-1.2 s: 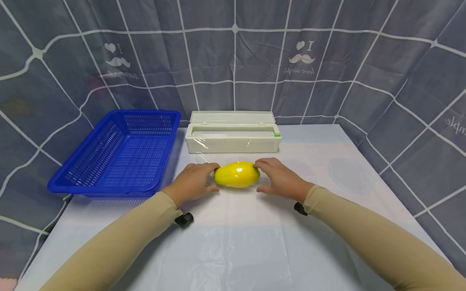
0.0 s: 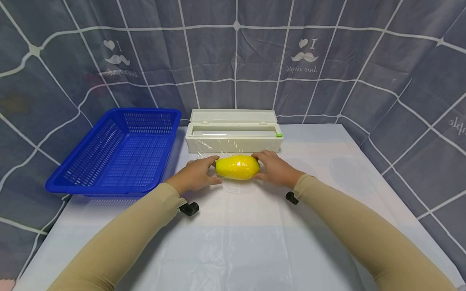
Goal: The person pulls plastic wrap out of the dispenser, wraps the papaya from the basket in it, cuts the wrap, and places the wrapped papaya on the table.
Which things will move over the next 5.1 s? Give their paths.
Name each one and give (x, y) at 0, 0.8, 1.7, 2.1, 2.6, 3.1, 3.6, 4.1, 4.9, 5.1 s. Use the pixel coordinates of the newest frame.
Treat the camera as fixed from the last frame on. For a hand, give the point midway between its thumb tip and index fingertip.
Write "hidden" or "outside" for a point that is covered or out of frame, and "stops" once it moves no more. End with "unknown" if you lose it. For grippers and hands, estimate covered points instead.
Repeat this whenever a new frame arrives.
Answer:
yellow papaya: (237, 167) (238, 165) (236, 157) stops
left hand: (219, 169) (223, 165) (220, 157) (223, 157) stops
right hand: (250, 167) (249, 162) (245, 156) stops

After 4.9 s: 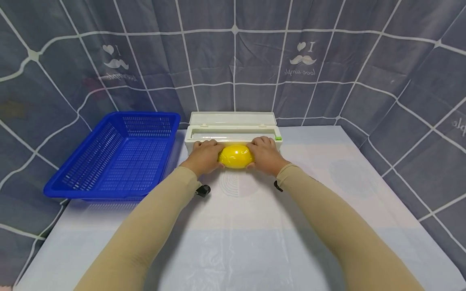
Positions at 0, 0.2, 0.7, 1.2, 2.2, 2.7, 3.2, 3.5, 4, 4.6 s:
clear plastic wrap sheet: (235, 150) (235, 149) (236, 149) (236, 150) (236, 150) (237, 151) (226, 156) stops
left hand: (223, 157) (223, 157) (222, 158) (223, 158) (224, 154) (223, 143) unknown
right hand: (243, 157) (244, 157) (244, 156) (245, 157) (247, 158) (248, 150) (257, 144) (268, 140) (274, 137) (272, 136)

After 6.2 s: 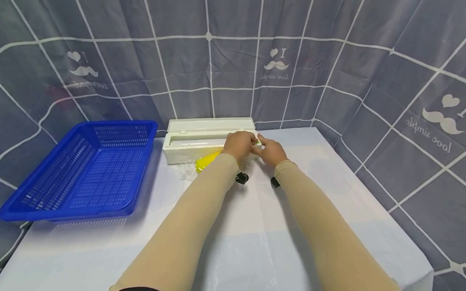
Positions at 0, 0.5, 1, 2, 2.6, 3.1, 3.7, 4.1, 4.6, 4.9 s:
green slide cutter: (257, 144) (256, 142) (256, 142) (249, 142) (240, 143) (237, 143) (236, 142) (235, 142) (223, 143) (214, 144)
left hand: (252, 142) (253, 140) (252, 142) (246, 141) (237, 142) (236, 142) (237, 142) (235, 143) (222, 144) (213, 144)

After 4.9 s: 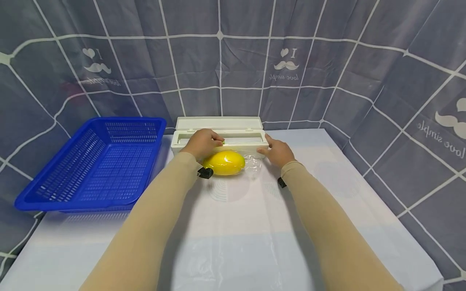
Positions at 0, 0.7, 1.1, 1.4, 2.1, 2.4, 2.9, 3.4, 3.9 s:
green slide cutter: (222, 142) (207, 143) (192, 143) (185, 143) (176, 143) (177, 143) hidden hidden hidden
left hand: (221, 143) (204, 143) (189, 144) (182, 144) (172, 145) (176, 144) (187, 146) stops

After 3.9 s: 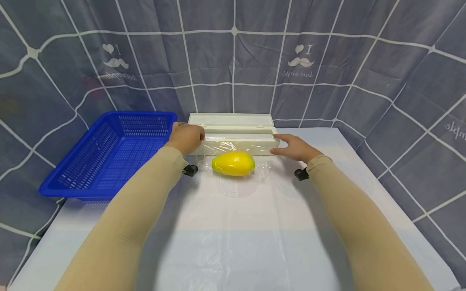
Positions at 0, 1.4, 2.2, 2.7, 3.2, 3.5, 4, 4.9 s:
yellow papaya: (234, 163) (229, 174) stops
clear plastic wrap sheet: (234, 158) (230, 169) stops
left hand: (198, 140) (196, 150) (210, 169) (208, 171) (203, 174) (204, 179) (207, 182) (217, 168)
right hand: (270, 142) (240, 168) (245, 168) (245, 169) (248, 174) (249, 175) (250, 180) (241, 165)

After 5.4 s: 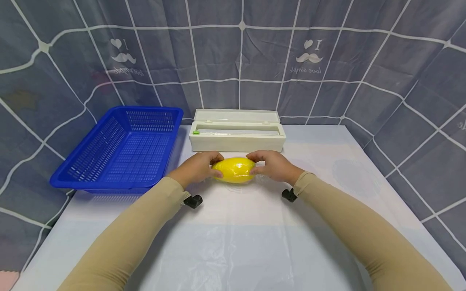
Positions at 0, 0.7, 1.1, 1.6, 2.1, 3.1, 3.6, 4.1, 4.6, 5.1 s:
left hand: (222, 168) (223, 168) (223, 168) (223, 168) (225, 174) (223, 187) (218, 203) (217, 199) (222, 190) (228, 184)
right hand: (246, 166) (247, 166) (247, 166) (247, 166) (248, 162) (239, 167) (238, 165) (235, 193) (234, 190) (234, 187)

